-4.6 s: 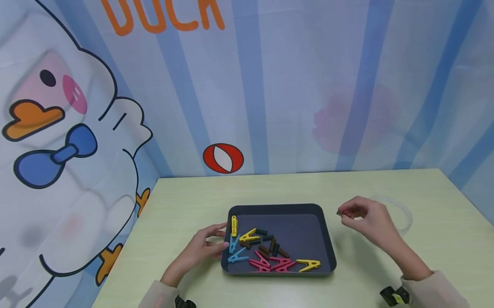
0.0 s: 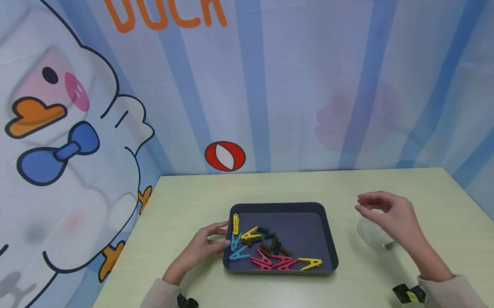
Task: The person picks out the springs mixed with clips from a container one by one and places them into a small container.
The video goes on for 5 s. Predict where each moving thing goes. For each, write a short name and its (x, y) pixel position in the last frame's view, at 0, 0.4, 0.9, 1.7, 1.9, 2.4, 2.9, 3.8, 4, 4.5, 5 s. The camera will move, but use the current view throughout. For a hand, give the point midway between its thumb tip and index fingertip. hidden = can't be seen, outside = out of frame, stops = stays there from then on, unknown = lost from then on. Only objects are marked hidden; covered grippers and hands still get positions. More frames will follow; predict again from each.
right hand: (348, 199) (341, 203) (330, 208) (321, 212) (318, 214) (312, 216) (306, 220) (293, 227) (291, 229) (286, 233) (284, 235)

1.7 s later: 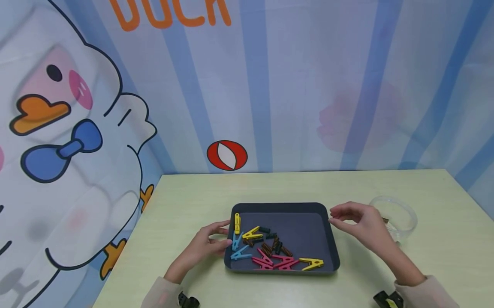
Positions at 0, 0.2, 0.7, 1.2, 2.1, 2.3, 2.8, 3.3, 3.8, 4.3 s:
right hand: (323, 212) (320, 214) (314, 216) (308, 220) (294, 227) (292, 229) (288, 233) (285, 235) (284, 237) (281, 238)

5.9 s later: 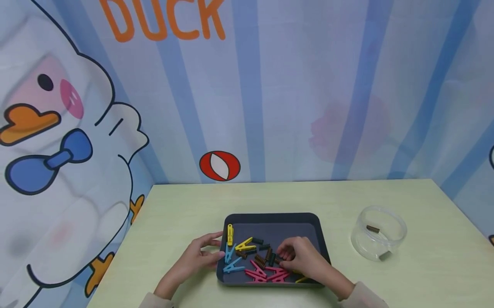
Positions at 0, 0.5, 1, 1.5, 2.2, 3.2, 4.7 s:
brown coil spring: (279, 260) (280, 260) (279, 259) (280, 260) (285, 256) (293, 251) (305, 243)
right hand: (275, 253) (277, 253) (277, 252) (278, 253) (281, 249) (288, 246) (299, 239)

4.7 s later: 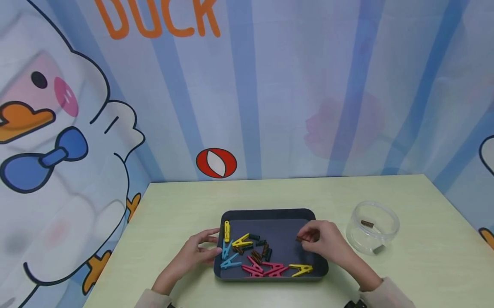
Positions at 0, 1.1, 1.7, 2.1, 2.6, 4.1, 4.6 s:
brown coil spring: (300, 239) (316, 229) (326, 225) (335, 221) (348, 215) (368, 212) (367, 248)
right hand: (295, 234) (309, 225) (320, 221) (328, 218) (341, 212) (361, 211) (360, 211)

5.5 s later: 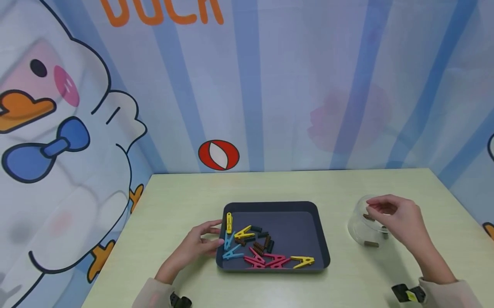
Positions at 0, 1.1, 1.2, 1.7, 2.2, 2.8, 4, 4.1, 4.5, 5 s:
right hand: (358, 201) (342, 204) (341, 204) (331, 206) (323, 207) (314, 208) (295, 216) (293, 217) (286, 220) (280, 222)

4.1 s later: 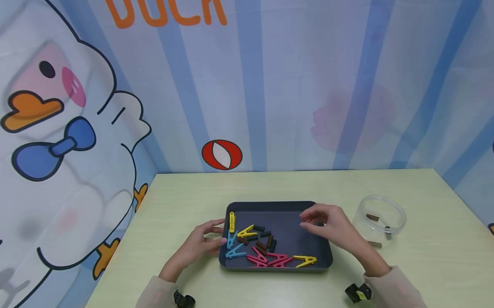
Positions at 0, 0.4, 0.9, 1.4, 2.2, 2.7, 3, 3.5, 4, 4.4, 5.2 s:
right hand: (296, 217) (289, 220) (282, 222) (277, 225) (270, 230) (269, 232) (269, 233) stops

